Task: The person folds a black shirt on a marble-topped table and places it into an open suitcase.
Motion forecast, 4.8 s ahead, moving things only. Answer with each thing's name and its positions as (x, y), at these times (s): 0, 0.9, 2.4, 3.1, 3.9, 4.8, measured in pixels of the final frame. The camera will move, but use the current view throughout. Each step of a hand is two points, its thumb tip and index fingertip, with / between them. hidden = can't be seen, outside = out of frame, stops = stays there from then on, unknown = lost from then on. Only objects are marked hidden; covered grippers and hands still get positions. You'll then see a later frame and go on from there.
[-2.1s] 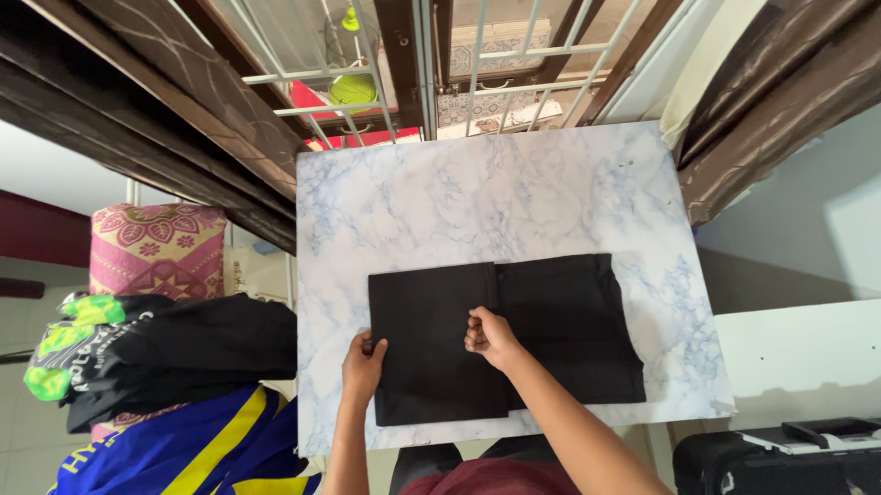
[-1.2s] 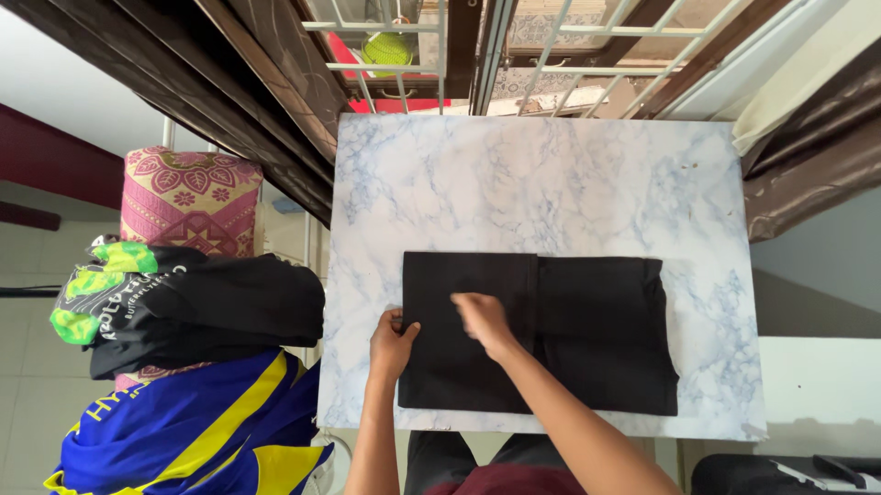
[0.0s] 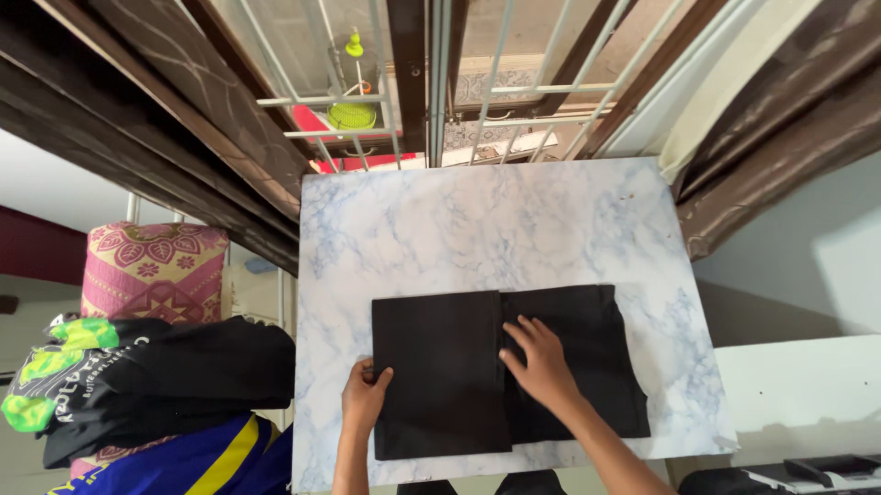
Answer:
black Deep Purple T-shirt: (509, 371) (484, 372) (555, 369) (545, 362) (547, 356) (541, 362)
left hand: (389, 371)/(377, 364) (356, 373)/(352, 364) (604, 358)/(584, 341) (572, 288)/(571, 273) (583, 279)/(575, 272) (570, 293)/(558, 281)
right hand: (502, 349)/(508, 322) (467, 398)/(461, 376) (641, 350)/(598, 337) (606, 412)/(610, 416) (607, 419)/(611, 427) (596, 408)/(607, 412)

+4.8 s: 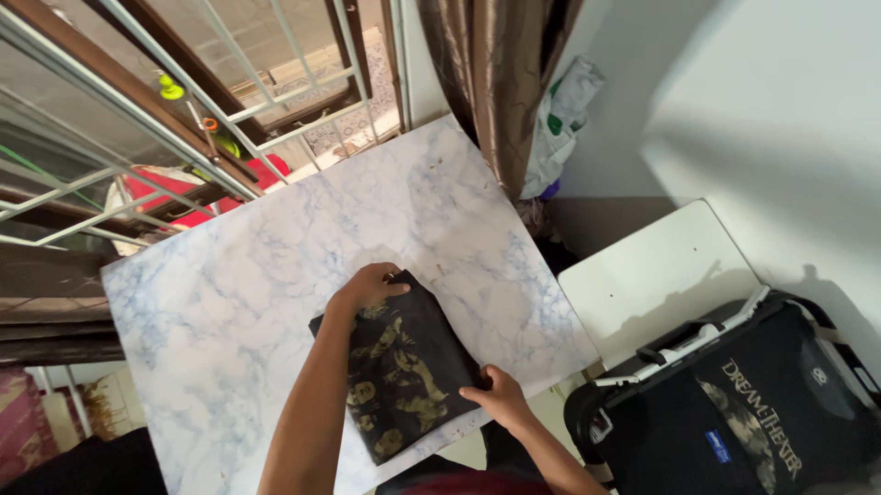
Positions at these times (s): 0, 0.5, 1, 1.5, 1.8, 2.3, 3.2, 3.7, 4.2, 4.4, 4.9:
black Deep Purple T-shirt: (399, 366) (363, 313) (294, 265) (339, 348) (345, 355) (354, 347) (379, 379) stops
left hand: (406, 289)/(399, 279) (277, 303)/(279, 287) (224, 312)/(218, 295) (264, 445)/(279, 420) (341, 409)/(347, 396) (419, 408)/(410, 391) (298, 370)/(279, 356) (299, 353)/(283, 352) (295, 351)/(287, 353) (300, 353)/(288, 351) (290, 355)/(281, 351)
right hand: (462, 390)/(478, 387) (442, 311)/(446, 301) (378, 262)/(358, 242) (424, 388)/(413, 372) (383, 342)/(376, 331) (371, 329)/(338, 323) (435, 313)/(437, 310) (425, 297)/(437, 296) stops

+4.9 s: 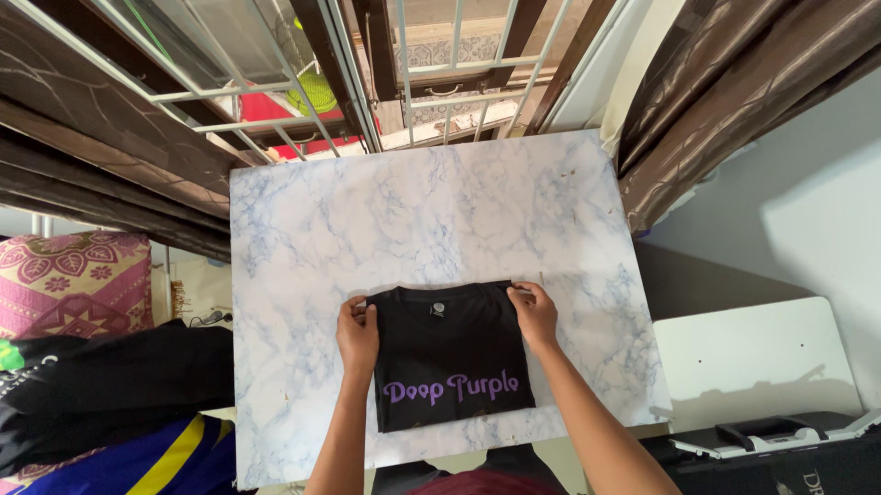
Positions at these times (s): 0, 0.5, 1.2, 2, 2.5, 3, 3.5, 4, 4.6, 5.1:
left hand: (371, 306)/(362, 299) (384, 383)/(375, 382) (430, 378)/(415, 350) (422, 372)/(396, 344) (409, 317)/(390, 289) (408, 318)/(388, 290) (411, 320)/(389, 292) (419, 406)/(395, 377) (395, 421)/(384, 404) (395, 421)/(390, 418)
right hand: (509, 290)/(515, 288) (519, 369)/(529, 369) (446, 395)/(447, 363) (502, 357)/(520, 322) (465, 311)/(484, 274) (463, 313)/(480, 275) (464, 314)/(482, 277) (471, 397)/(484, 356) (414, 397)/(418, 392) (391, 393)/(407, 388)

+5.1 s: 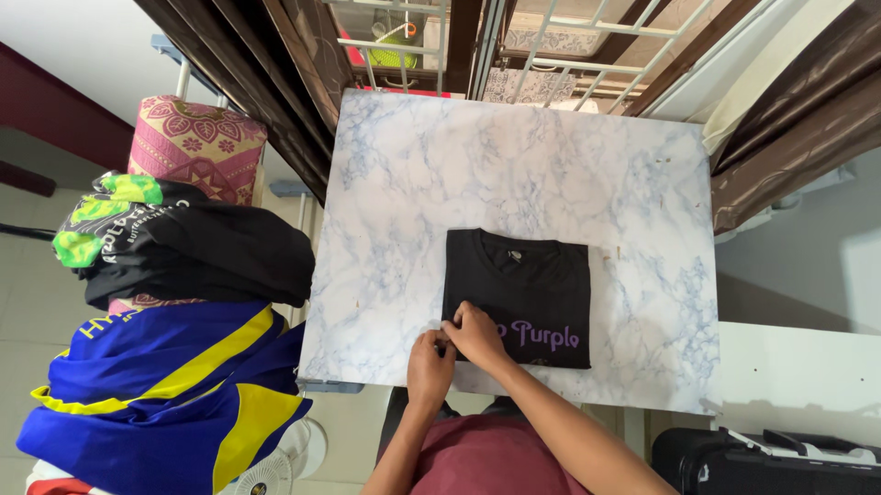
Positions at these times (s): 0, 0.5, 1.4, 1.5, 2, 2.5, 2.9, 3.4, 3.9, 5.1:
left hand: (451, 343)/(446, 340) (447, 334)/(442, 330) (454, 339)/(452, 340) (450, 337)/(452, 337) (439, 325)/(434, 327) (438, 342)/(458, 339) (454, 331)/(464, 331) (469, 335)/(469, 324) (456, 327)/(468, 312) (459, 295)/(460, 287)
right hand: (445, 322)/(460, 322) (456, 320)/(463, 321) (449, 318)/(471, 318) (454, 320)/(471, 315) (461, 326)/(473, 321) (466, 336)/(476, 322) (473, 336)/(481, 322) stops

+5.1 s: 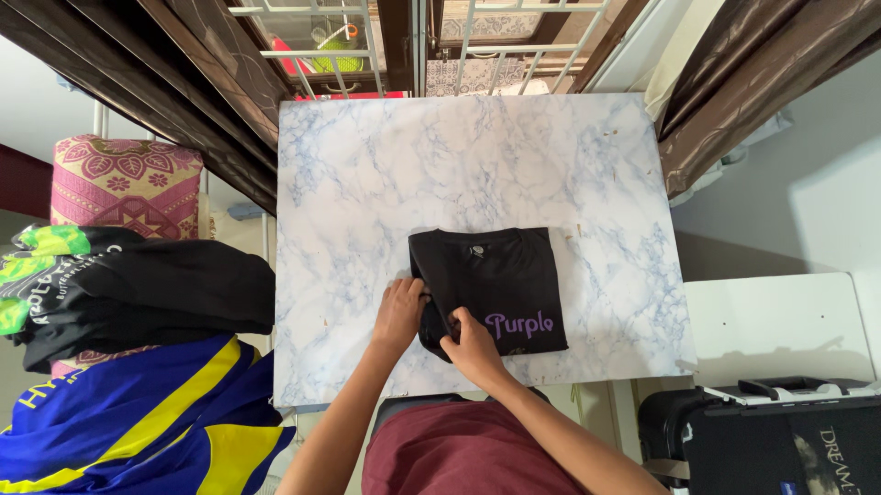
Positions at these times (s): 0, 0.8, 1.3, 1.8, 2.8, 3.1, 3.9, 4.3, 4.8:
left hand: (425, 299)/(425, 291) (440, 337)/(427, 294) (424, 315)/(419, 282) (415, 272)/(405, 270) (463, 318)/(438, 290) (462, 317)/(438, 287) (450, 272)/(424, 246) (465, 325)/(438, 297) (509, 319)/(505, 306)
right hand: (445, 337)/(452, 322) (442, 339)/(450, 326) (443, 331)/(438, 328) (427, 359)/(423, 308) (494, 331)/(496, 293) (523, 319)/(528, 283) (507, 280)/(524, 243) (540, 300)/(553, 270) (551, 332)/(552, 323)

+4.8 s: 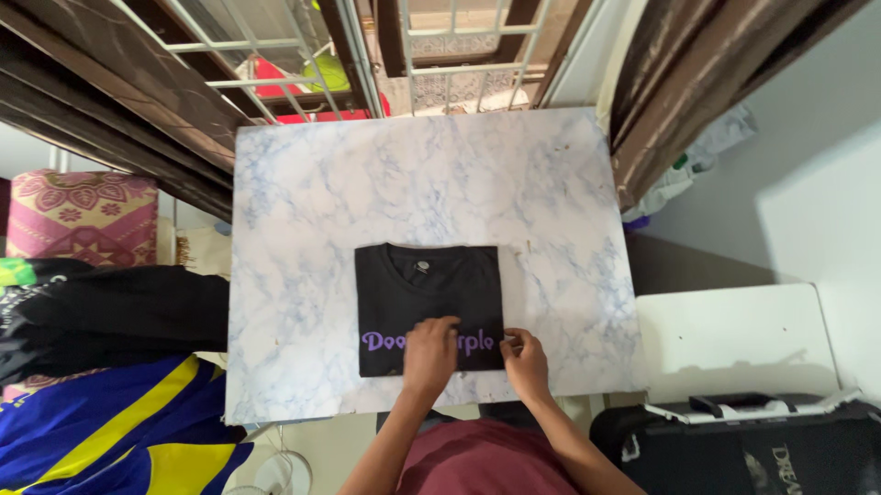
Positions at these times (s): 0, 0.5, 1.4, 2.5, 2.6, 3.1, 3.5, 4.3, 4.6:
left hand: (453, 332)/(452, 319) (494, 322)/(482, 317) (486, 321)/(477, 319) (488, 327)/(470, 300) stops
right hand: (503, 344)/(506, 334) (505, 348)/(504, 339) (490, 329)/(480, 322) (492, 332)/(502, 323) (491, 331)/(501, 321) (484, 332)/(491, 310) (487, 335)/(490, 318) (490, 338)/(483, 330) (489, 336)/(486, 330)

